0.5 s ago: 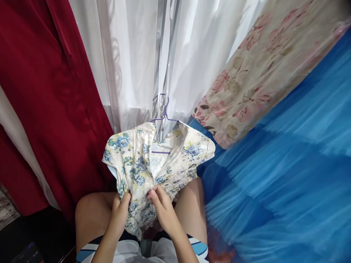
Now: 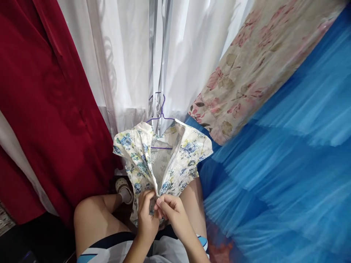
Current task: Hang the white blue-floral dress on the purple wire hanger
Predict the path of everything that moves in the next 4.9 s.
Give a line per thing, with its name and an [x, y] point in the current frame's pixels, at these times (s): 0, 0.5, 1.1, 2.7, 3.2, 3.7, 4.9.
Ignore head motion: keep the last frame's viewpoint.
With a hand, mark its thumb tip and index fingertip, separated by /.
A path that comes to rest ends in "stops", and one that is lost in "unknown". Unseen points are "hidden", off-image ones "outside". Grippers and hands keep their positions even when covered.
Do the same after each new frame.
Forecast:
white blue-floral dress: [159, 175] [152, 168] [156, 170] [172, 154] [177, 171] [165, 199] [150, 167]
left hand: [155, 202]/[157, 198] [152, 199]/[159, 198] [157, 131]/[159, 133] [135, 154]/[137, 157] [176, 160]/[178, 164] [166, 182]/[172, 175] [136, 133]/[136, 129]
right hand: [157, 200]/[155, 213] [163, 129]/[160, 135] [162, 136]/[160, 144] [170, 159]/[168, 164] [177, 173]/[177, 177] [165, 177]/[164, 176] [179, 146]/[180, 134]

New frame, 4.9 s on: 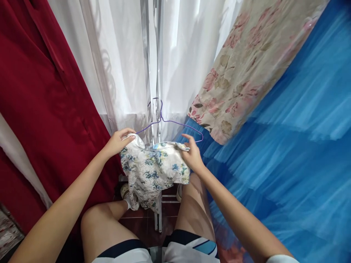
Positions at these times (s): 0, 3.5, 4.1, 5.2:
white blue-floral dress: [152, 172] [142, 186] [148, 173] [145, 176]
left hand: [137, 139]/[136, 135] [141, 207]/[129, 192] [151, 196]/[145, 187] [134, 126]/[136, 127]
right hand: [180, 149]/[181, 137] [161, 191]/[161, 196] [153, 190]/[158, 198] [151, 144]/[155, 149]

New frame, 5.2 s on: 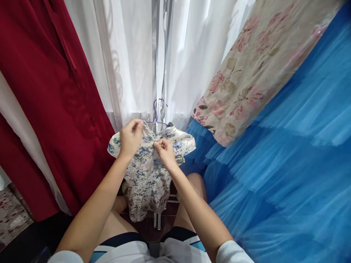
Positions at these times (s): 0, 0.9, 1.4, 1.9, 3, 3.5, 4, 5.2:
white blue-floral dress: [148, 172] [164, 204] [169, 187] [155, 174] [159, 166] [110, 200] [158, 177] [154, 179]
purple wire hanger: [156, 124] [156, 124] [156, 124] [156, 124] [152, 118] [121, 140] [177, 125] [164, 129]
left hand: [140, 124]/[142, 125] [174, 169]/[177, 168] [154, 179]/[152, 184] [128, 161]/[127, 167] [141, 123]/[137, 125] [142, 120]/[145, 131] unknown
right hand: [155, 142]/[159, 147] [161, 186]/[159, 177] [190, 150]/[190, 149] [171, 133]/[170, 130] [194, 121]/[192, 133] [158, 171]/[159, 137] [194, 154]/[198, 131] [163, 184]/[164, 193]

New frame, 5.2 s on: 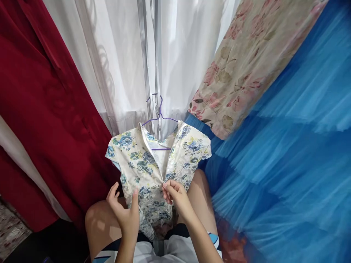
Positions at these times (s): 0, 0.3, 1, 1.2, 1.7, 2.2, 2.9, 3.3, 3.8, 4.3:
white blue-floral dress: [154, 179] [168, 166] [160, 171] [160, 169] [163, 158] [166, 174] [192, 190] [163, 181] [150, 167] [151, 170]
left hand: [138, 191]/[125, 184] [166, 193]/[168, 193] [157, 147]/[158, 139] [163, 133]/[165, 134] unknown
right hand: [163, 184]/[164, 193] [166, 187]/[169, 196] [165, 135]/[165, 142] [163, 136]/[165, 142] [162, 159]/[166, 166] [170, 186]/[169, 171] [202, 169]/[200, 171] [187, 147]/[185, 148] [173, 144]/[176, 150] unknown

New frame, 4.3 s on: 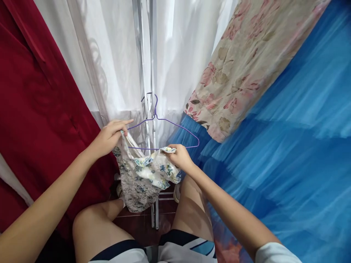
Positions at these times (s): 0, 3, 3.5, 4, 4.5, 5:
white blue-floral dress: [144, 175] hidden hidden [135, 178] [142, 170] [148, 167]
purple wire hanger: [156, 129] hidden hidden [145, 128] [143, 129] [143, 129]

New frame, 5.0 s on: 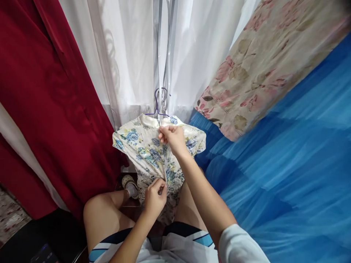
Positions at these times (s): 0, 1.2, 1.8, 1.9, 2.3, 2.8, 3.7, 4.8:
white blue-floral dress: [158, 161] [164, 163] [157, 202] [160, 205] [184, 175] [163, 170] [158, 167] [158, 174]
purple wire hanger: [157, 115] [157, 115] [157, 115] [157, 115] [157, 115] [157, 115] [157, 115] [184, 116]
left hand: [165, 188]/[166, 192] [131, 145]/[131, 146] [161, 170]/[163, 169] [162, 178]/[166, 174] [152, 175]/[153, 178] [120, 157]/[119, 154] [134, 121]/[132, 120] [126, 141]/[138, 138]
right hand: [159, 126]/[160, 133] [169, 157]/[172, 162] [162, 182]/[160, 187] [166, 181]/[164, 183] [200, 126]/[198, 125] [178, 124]/[175, 124] [201, 125]/[199, 129] [203, 153]/[209, 134]

